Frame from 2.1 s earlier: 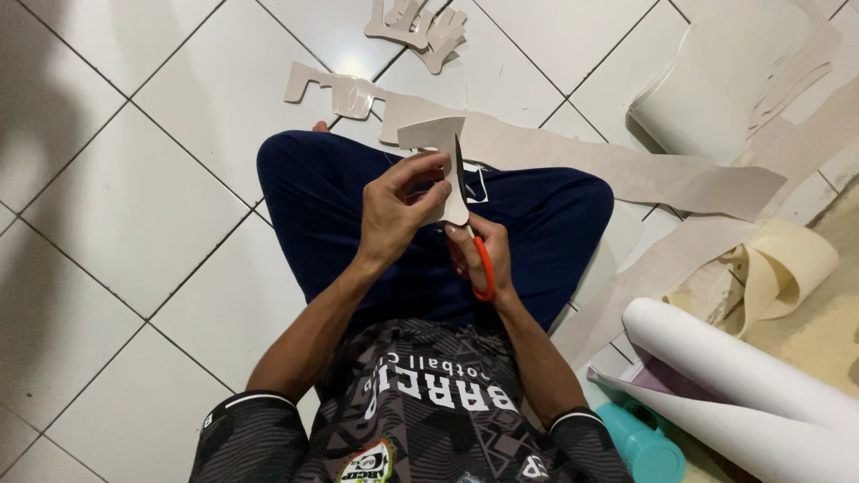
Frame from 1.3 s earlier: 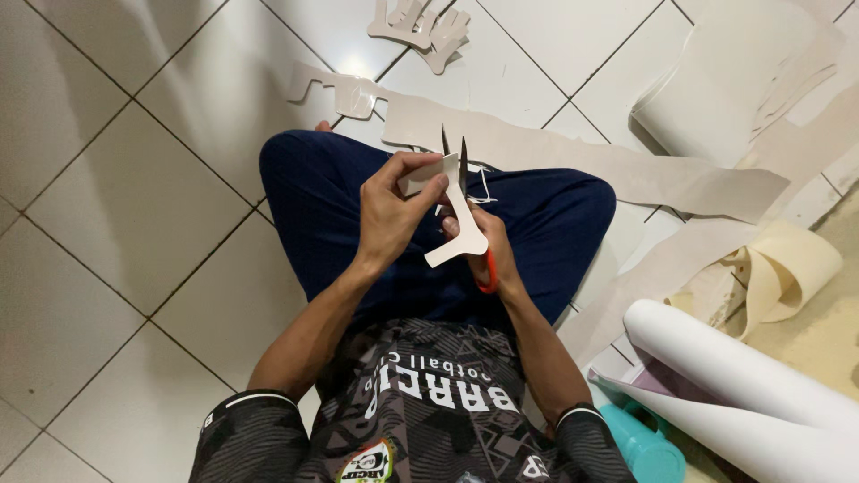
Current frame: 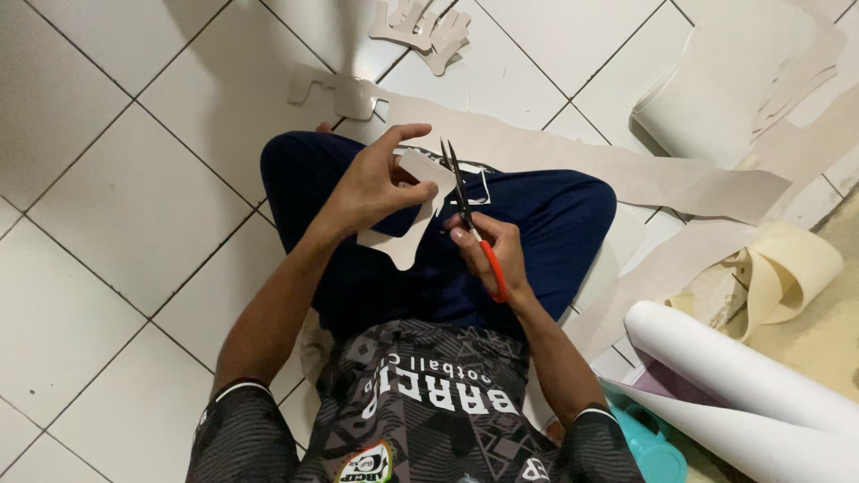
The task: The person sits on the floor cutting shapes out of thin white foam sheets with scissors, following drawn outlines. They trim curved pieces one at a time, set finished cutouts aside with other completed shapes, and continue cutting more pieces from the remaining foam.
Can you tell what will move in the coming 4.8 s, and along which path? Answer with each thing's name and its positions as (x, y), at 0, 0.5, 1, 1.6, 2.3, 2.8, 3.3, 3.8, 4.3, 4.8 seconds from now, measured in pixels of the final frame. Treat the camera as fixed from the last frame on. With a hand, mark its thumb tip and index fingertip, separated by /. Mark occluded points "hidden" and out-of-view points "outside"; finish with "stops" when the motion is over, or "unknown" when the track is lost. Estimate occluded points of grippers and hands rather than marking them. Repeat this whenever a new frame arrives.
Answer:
orange-handled scissors: (468, 223) (457, 208) (461, 213) (464, 221) (472, 214) (478, 212) (455, 204) (439, 200) (431, 209) (443, 213)
U-shaped white foam cutout: (424, 215) (411, 190) (403, 183) (412, 181) (420, 189) (423, 119) (421, 46) stops
left hand: (426, 190)/(423, 137) (435, 173)/(427, 140) (432, 177)/(424, 144) (437, 179)/(441, 162) (447, 180)/(447, 162) (453, 116)/(445, 93) (345, 76)/(315, 60) (354, 92)/(332, 71) (361, 79)/(344, 53) (414, 113)/(409, 87)
right hand: (456, 230)/(450, 231) (443, 211)/(434, 207) (450, 213)/(437, 212) (453, 225)/(438, 221) (461, 216)/(454, 236) (468, 210)/(457, 224) (446, 203)/(435, 216) (426, 198)/(426, 215) (420, 209)/(424, 227) (439, 218)/(424, 223)

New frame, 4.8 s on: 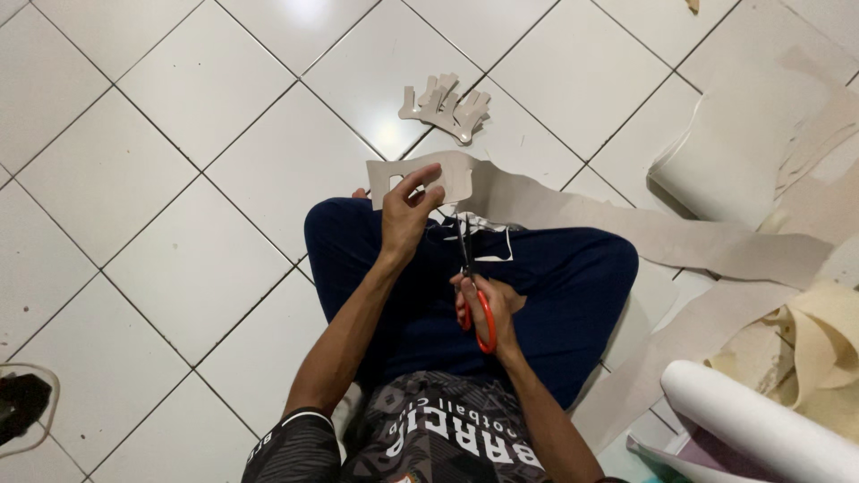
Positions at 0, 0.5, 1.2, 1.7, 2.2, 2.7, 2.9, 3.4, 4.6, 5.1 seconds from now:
orange-handled scissors: (470, 275) (482, 280) (495, 279) (543, 272) (481, 283) (484, 284) (491, 284) (476, 283) (487, 287) (490, 286)
U-shaped white foam cutout: hidden hidden (440, 238) (503, 267) (417, 208) (426, 209) (429, 193) (464, 199) (483, 235) (477, 234)
long white foam strip: (577, 215) (618, 236) (611, 230) stops
left hand: (443, 187)/(439, 165) (466, 238)/(458, 211) (471, 260)/(467, 232) (481, 282)/(481, 258) (449, 226)/(441, 213) (456, 233)/(449, 219) (444, 225)/(432, 191) (449, 229)/(448, 194) (462, 244)/(466, 233) (461, 248)/(464, 242)
right hand: (466, 280)/(452, 284) (477, 282)/(461, 281) (489, 282)/(480, 299) (516, 278)/(524, 270) (477, 287)/(460, 285) (478, 288)/(469, 306) (477, 288)/(477, 302) (468, 290)/(457, 279) (473, 291)/(460, 283) (480, 291)/(464, 296)

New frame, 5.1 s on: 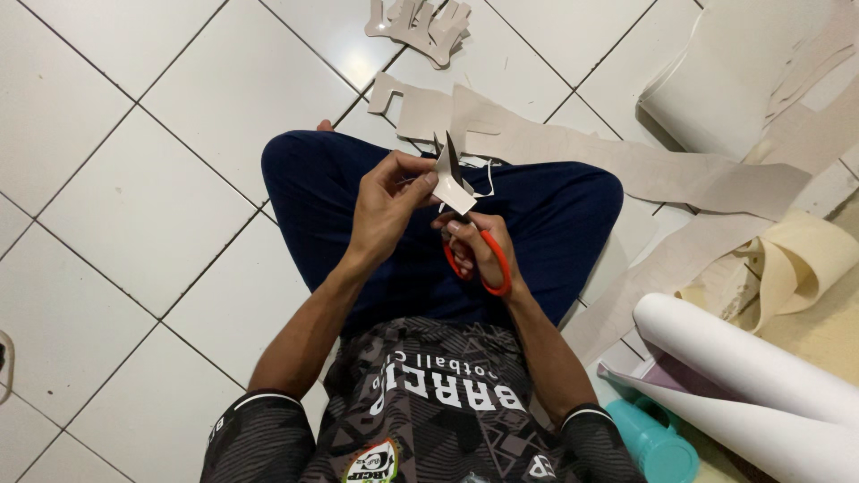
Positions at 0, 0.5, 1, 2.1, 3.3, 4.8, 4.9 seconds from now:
U-shaped white foam cutout: (450, 158) (445, 149) (448, 151) (460, 172) (476, 200) (410, 200) (408, 202)
left hand: (432, 175)/(435, 168) (437, 171)/(430, 153) (441, 174)/(440, 138) (455, 182)/(453, 143) (441, 175)/(443, 158) (422, 158)/(420, 153) (425, 160)/(423, 155)
right hand: (453, 222)/(437, 229) (451, 224)/(440, 234) (445, 220)/(436, 223) (463, 219)/(453, 226) (464, 222)/(444, 228) (463, 224)/(463, 244) (467, 223)/(466, 246)

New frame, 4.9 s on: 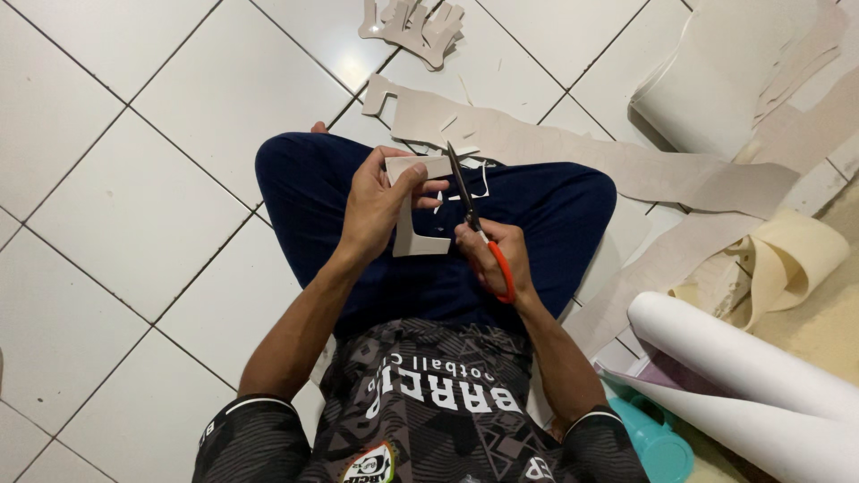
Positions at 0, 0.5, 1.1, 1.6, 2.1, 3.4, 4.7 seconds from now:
orange-handled scissors: (472, 220) (504, 189) (447, 213) (450, 214) (453, 221) (469, 217) (461, 219)
U-shaped white foam cutout: (403, 205) (409, 195) (372, 145) (377, 148) (382, 160) (405, 192) (430, 130)
left hand: (420, 163)/(418, 158) (445, 206)/(445, 186) (416, 161)/(398, 115) (420, 165)/(404, 119) (418, 159)/(412, 138) (438, 191)/(435, 172) (434, 182)/(429, 138)
right hand: (462, 226)/(462, 249) (466, 197)/(476, 184) (437, 223)/(430, 213) (438, 223)/(431, 215) (441, 229)/(440, 239) (459, 222)/(446, 229) (451, 229)/(444, 234)

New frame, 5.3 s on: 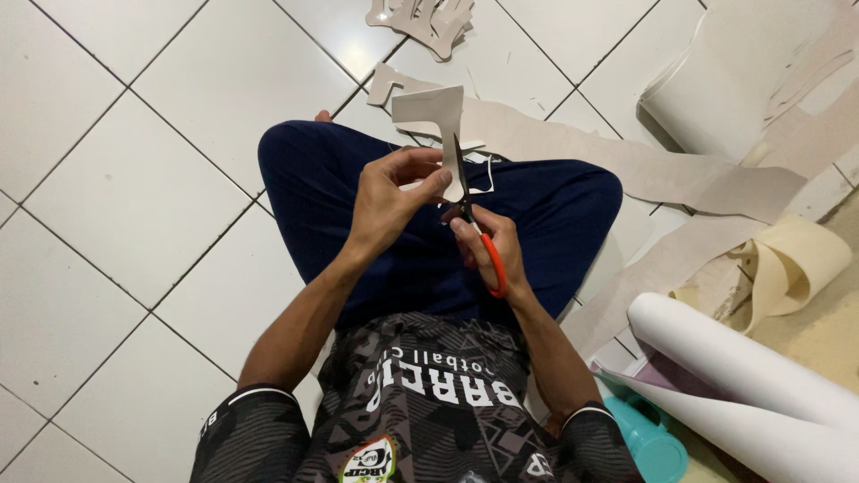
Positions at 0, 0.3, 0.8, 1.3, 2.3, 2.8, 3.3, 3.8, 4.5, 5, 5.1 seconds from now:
orange-handled scissors: (467, 212) (468, 217) (471, 217) (471, 224) (477, 208) (484, 204) (472, 211) (469, 201) (465, 201) (471, 210) (471, 211)
U-shaped white foam cutout: (450, 137) (448, 141) (452, 154) (450, 173) (471, 217) (451, 220) (447, 222) (444, 199) (410, 191) (407, 169) (401, 168)
left hand: (444, 174)/(444, 156) (448, 176)/(440, 155) (450, 178)/(447, 144) (436, 154)/(419, 123) (455, 186)/(453, 162) (445, 186)/(443, 163) (446, 189)/(444, 161) (464, 204)/(429, 161) (437, 173)/(421, 146) (435, 168)/(435, 140) (433, 163)/(436, 142)
right hand: (455, 219)/(445, 222) (457, 221)/(448, 235) (451, 218)/(447, 211) (454, 227)/(448, 234) (454, 211)/(450, 213) (469, 216)/(461, 202) (460, 223)/(454, 213) (455, 212)/(450, 217) (453, 205)/(440, 205) (459, 217)/(455, 227) (457, 218)/(457, 227)

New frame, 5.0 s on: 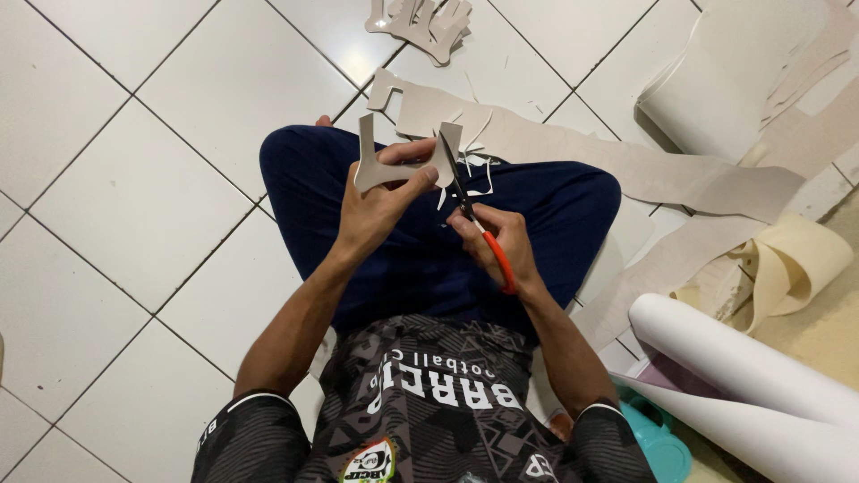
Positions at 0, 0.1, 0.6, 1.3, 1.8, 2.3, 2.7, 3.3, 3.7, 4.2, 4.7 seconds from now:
orange-handled scissors: (468, 212) (468, 213) (473, 215) (482, 210) (479, 203) (483, 210) (484, 215) (467, 202) (474, 193) (454, 211) (469, 199)
U-shaped white foam cutout: (404, 172) (399, 170) (412, 184) (422, 189) (426, 26) (426, 26) (426, 26) (426, 26) (426, 26) (426, 26) hidden
long white foam strip: (585, 150) (585, 150) (585, 150) (585, 150) (585, 150) (599, 140) (596, 64) (554, 94) (558, 100) (546, 105) (563, 133)
left hand: (432, 170)/(432, 143) (430, 165)/(433, 145) (442, 180)/(444, 164) (453, 176)/(454, 160) (412, 60)/(389, 57) (462, 93)/(458, 105) (443, 55)/(451, 50) (446, 133)/(443, 126) (455, 149)/(454, 145) (420, 129)/(417, 139) (419, 165)/(417, 154)
right hand: (456, 219)/(453, 229) (455, 220)/(455, 229) (462, 223)/(445, 219) (468, 212)/(457, 230) (471, 201)/(458, 216) (472, 210)/(458, 220) (466, 218)/(463, 225) (461, 203)/(444, 193) (477, 194)/(449, 188) (458, 218)/(437, 220) (465, 203)/(448, 206)

